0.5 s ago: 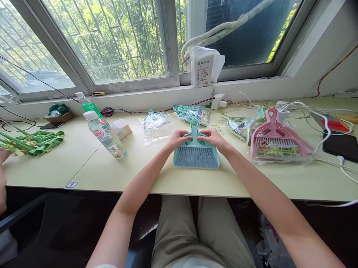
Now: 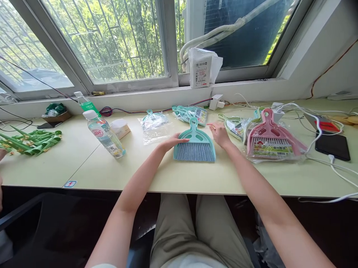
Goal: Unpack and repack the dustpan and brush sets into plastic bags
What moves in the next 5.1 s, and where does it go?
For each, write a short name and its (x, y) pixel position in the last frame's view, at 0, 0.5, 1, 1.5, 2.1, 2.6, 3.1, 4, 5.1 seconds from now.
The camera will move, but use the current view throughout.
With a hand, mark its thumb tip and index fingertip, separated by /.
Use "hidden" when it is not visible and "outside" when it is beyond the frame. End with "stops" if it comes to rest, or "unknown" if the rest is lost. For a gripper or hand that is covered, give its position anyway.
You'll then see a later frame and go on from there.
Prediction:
teal dustpan: (194, 144) (182, 133) (188, 133) (190, 135) (191, 125) (193, 130) (191, 135) (193, 123) (201, 118)
teal hand brush: (194, 144) (182, 132) (188, 131) (190, 132) (190, 123) (192, 129) (189, 135) (192, 122) (200, 117)
colorful label card: hidden (213, 149) (192, 141) (192, 143) (195, 131) (197, 133) (195, 137) (198, 128) (204, 125)
clear plastic bag: (155, 130) (155, 130) (155, 130) (155, 130) (155, 130) (157, 133) (160, 128) (182, 117) (202, 118)
left hand: (190, 140)/(190, 139) (180, 132)/(178, 129) (185, 134)/(183, 131) (190, 141)/(187, 132) (184, 126)/(182, 122) (170, 136)/(173, 136) (163, 132)/(168, 129) (174, 121)/(170, 118) (202, 136)/(203, 130)
right hand: (207, 127)/(204, 128) (206, 140)/(204, 133) (200, 136)/(203, 138) (199, 134)/(201, 136) (195, 131)/(196, 130) (198, 135)/(199, 132) (198, 138)/(198, 134) (197, 131)/(200, 130) (202, 127)/(206, 125)

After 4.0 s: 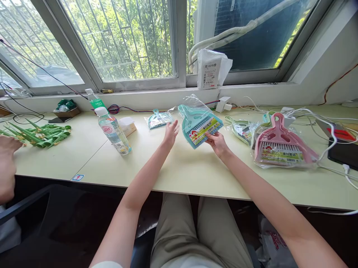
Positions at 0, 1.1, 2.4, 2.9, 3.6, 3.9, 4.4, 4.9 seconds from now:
teal dustpan: (200, 124) (209, 119) (209, 120) (199, 124) (194, 127) (200, 124) (203, 125) (170, 106)
teal hand brush: (199, 123) (207, 118) (208, 118) (198, 122) (194, 126) (199, 124) (203, 123) (169, 104)
colorful label card: (204, 130) (211, 127) (210, 127) (199, 134) (195, 135) (201, 135) (203, 132) (171, 113)
clear plastic bag: (193, 117) (210, 120) (209, 124) (199, 128) (195, 129) (200, 127) (203, 126) (170, 107)
left hand: (181, 121)/(177, 118) (209, 137)/(209, 132) (197, 129)/(209, 135) (190, 133)/(191, 130) (187, 136)/(189, 135) (193, 136)/(194, 133) (193, 130)/(189, 124) (157, 115)/(158, 113)
right hand: (203, 132)/(206, 131) (209, 128)/(213, 127) (209, 130)/(214, 127) (204, 132)/(202, 134) (210, 130)/(209, 132) (211, 130)/(214, 123) (214, 129)/(219, 126) (204, 131)/(204, 129)

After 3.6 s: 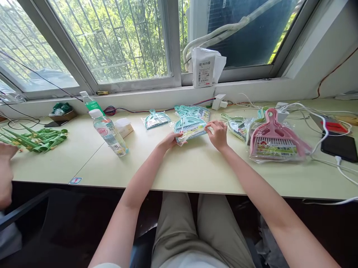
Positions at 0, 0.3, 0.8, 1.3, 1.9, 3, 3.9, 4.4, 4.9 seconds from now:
teal dustpan: (190, 126) (195, 123) (199, 123) (166, 105) (156, 119) stops
teal hand brush: (190, 124) (195, 122) (199, 121) (166, 103) (155, 117) stops
colorful label card: (191, 133) (197, 133) (199, 130) (167, 113) (156, 124) (156, 124) (156, 124) (156, 124) hidden
clear plastic bag: (190, 128) (195, 126) (199, 124) (168, 105) (157, 119) stops
teal dustpan: (194, 112) (194, 112) (194, 112) (194, 112) (194, 112) (197, 133) (181, 116) (192, 121) (191, 131)
teal hand brush: (193, 112) (193, 112) (193, 112) (193, 112) (193, 112) (197, 130) (181, 116) (192, 121) (191, 131)
colorful label card: hidden hidden hidden (204, 116) (204, 116) (199, 143) (229, 135) stops
clear plastic bag: (196, 112) (196, 112) (196, 112) (196, 112) (196, 112) (197, 135) (182, 114) (193, 119) (168, 113)
left hand: (184, 135)/(186, 134) (189, 134)/(190, 131) (189, 129)/(185, 123) (153, 115)/(154, 113) (182, 124)/(187, 118) (186, 130)/(185, 129) (173, 121)/(172, 119) (181, 121)/(184, 120) (153, 123)/(157, 122)
right hand: (205, 128)/(205, 130) (207, 128)/(209, 121) (210, 127)/(215, 124) (200, 130)/(200, 127) (195, 140)/(191, 140) (210, 126)/(213, 120) (215, 133)/(211, 126) (205, 126)/(203, 129) (199, 133)/(202, 128)

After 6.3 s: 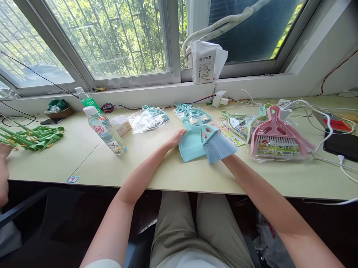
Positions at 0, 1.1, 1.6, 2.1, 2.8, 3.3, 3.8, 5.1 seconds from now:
teal dustpan: (193, 144) (177, 139) (195, 153) (196, 153) (198, 155) (186, 128) (181, 126) (194, 133)
teal hand brush: (214, 143) (214, 143) (196, 150) (196, 152) (197, 152) (186, 128) (181, 125) (193, 130)
colorful label card: (232, 136) (232, 136) (232, 136) (232, 136) (232, 136) (234, 137) (214, 136) (196, 140)
left hand: (188, 129)/(189, 134) (168, 129)/(168, 132) (193, 135)/(189, 141) (196, 143)/(191, 143) (200, 142)/(190, 142) (182, 129)/(180, 126) (177, 127)/(174, 121) (188, 140)/(189, 128)
right hand: (204, 125)/(203, 125) (214, 130)/(214, 130) (198, 134)/(199, 129) (193, 138)/(194, 134) (192, 139)/(196, 137) (210, 135)/(211, 131) (212, 138)/(215, 132) (200, 133)/(205, 127)

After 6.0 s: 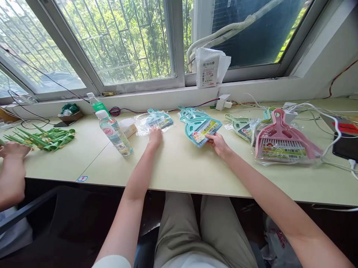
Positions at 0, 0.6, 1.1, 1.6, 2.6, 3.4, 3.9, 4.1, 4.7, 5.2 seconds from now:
teal dustpan: (201, 129) (198, 133) (195, 136) (198, 132) (205, 119) (201, 121) (194, 128) (197, 125) (210, 117) (193, 127)
teal hand brush: (200, 127) (197, 131) (194, 134) (197, 131) (204, 118) (200, 120) (193, 127) (196, 124) (209, 115) (192, 125)
colorful label card: (206, 132) (202, 134) (200, 137) (203, 133) (209, 126) (207, 126) (200, 132) (202, 130) (218, 122) (201, 131)
clear plastic bag: (154, 127) (159, 130) (165, 133) (167, 128) (198, 114) (195, 114) (186, 116) (191, 115) (210, 114) (194, 127)
right hand: (205, 135)/(206, 133) (203, 137)/(203, 134) (201, 139)/(200, 136) (204, 137)/(203, 134) (207, 130)/(208, 128) (205, 130)/(206, 128) (200, 134)/(200, 132) (202, 133)/(202, 131) (211, 130)/(214, 126) (196, 138)/(199, 135)

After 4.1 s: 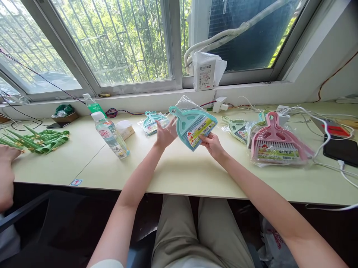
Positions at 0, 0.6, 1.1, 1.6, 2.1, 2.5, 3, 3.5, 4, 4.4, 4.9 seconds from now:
teal dustpan: (195, 127) (207, 119) (191, 129) (189, 133) (189, 129) (189, 135) (187, 135) (199, 126) (201, 125) (203, 121) (200, 124)
teal hand brush: (194, 126) (206, 117) (190, 127) (189, 130) (190, 128) (188, 133) (186, 133) (198, 125) (200, 123) (202, 119) (199, 122)
colorful label card: (200, 132) (215, 125) (199, 133) (199, 133) (200, 133) (200, 133) (198, 134) (206, 131) (204, 131) (207, 127) (204, 130)
clear plastic bag: (189, 118) (207, 117) (191, 129) (190, 132) (190, 129) (190, 135) (188, 135) (199, 125) (200, 122) (204, 121) (200, 125)
left hand: (157, 116)/(178, 114) (206, 138)/(204, 130) (195, 135)/(197, 128) (200, 142)/(204, 140) (197, 146)/(201, 148) (193, 140)/(199, 136) (192, 141)/(193, 142) (195, 142)/(201, 136) (183, 124)/(179, 122) (203, 136)/(203, 133) (196, 135)/(180, 126)
right hand: (199, 135)/(199, 133) (208, 132)/(211, 128) (193, 140)/(196, 136) (193, 141)/(196, 140) (194, 142)/(194, 138) (193, 142)/(195, 138) (192, 142)/(194, 138) (199, 135)/(201, 133) (201, 133)/(203, 132) (205, 131)/(207, 129) (201, 133)/(205, 132)

